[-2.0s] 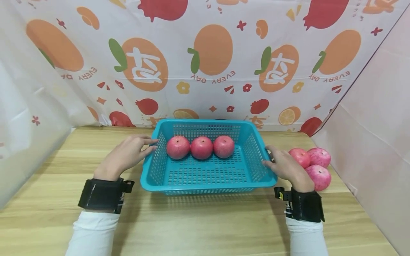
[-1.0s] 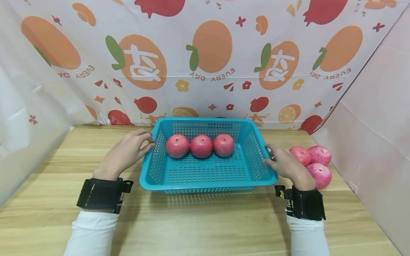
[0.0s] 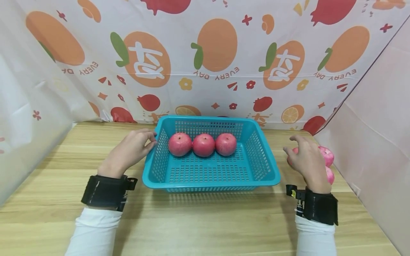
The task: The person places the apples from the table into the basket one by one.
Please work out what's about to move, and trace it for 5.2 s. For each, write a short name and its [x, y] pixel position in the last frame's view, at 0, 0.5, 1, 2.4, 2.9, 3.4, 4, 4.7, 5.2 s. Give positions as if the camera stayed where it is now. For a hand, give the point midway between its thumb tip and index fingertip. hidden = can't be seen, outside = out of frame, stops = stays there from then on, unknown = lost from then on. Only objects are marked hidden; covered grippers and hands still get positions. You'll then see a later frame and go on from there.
pink streaked apple: [327, 176] [327, 176] [327, 176] [327, 176] [327, 176] [312, 179] [312, 179] [312, 176] [311, 173]
right hand: [278, 143] [287, 145] [296, 149] [305, 164] [302, 168] [298, 172] [298, 173] [301, 172] [301, 166]

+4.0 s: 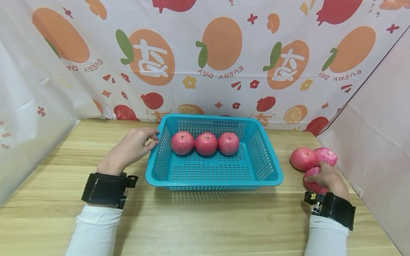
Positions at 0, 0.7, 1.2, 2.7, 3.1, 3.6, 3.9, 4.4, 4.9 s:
pink streaked apple: [317, 179] [317, 176] [317, 172] [303, 149] [301, 146] [296, 144] [292, 142] [283, 139] [279, 139]
right hand: [301, 174] [304, 172] [304, 167] [291, 141] [288, 138] [284, 136] [280, 134] [272, 130] [267, 130]

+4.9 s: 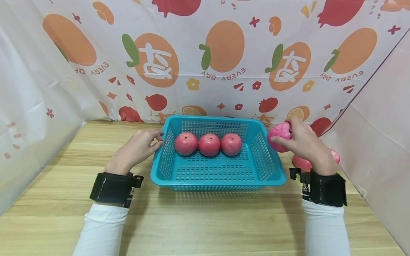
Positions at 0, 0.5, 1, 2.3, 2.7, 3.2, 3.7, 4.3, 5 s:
pink streaked apple: [281, 137] [276, 136] [271, 134] [244, 132] [236, 133] [228, 134] [216, 140] [207, 149] [202, 155]
right hand: [269, 130] [264, 129] [258, 128] [229, 130] [221, 130] [211, 132] [199, 138] [189, 149] [184, 157]

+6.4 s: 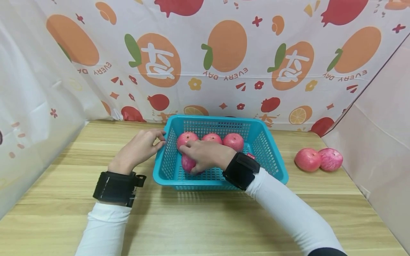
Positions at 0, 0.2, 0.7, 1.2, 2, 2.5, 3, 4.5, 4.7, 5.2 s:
pink streaked apple: [194, 161] [193, 164] [191, 167] [189, 171] stops
right hand: [173, 163] [173, 165] [171, 168] [173, 169] [175, 160] [185, 150] [194, 145] [224, 136] [227, 135] [231, 135]

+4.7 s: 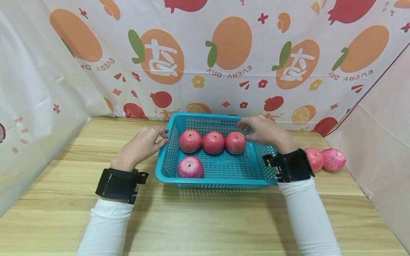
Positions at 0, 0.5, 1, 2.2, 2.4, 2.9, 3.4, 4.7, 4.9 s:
right hand: [230, 133] [234, 134] [242, 133] [263, 132] [266, 133] [272, 135] [278, 137] [292, 139] [295, 140]

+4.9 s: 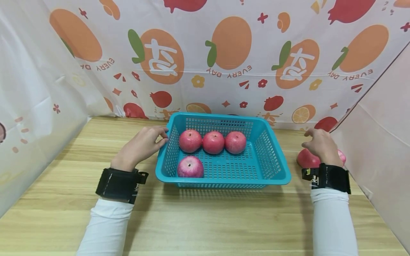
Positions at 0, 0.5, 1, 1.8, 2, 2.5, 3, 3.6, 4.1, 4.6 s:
red apple: [309, 159] [309, 159] [309, 159] [308, 160] [308, 161] [308, 160] [307, 157] [308, 153] [307, 148] [307, 144]
right hand: [294, 140] [298, 145] [298, 151] [291, 155] [291, 156] [291, 156] [291, 152] [291, 147] [291, 143] [291, 138]

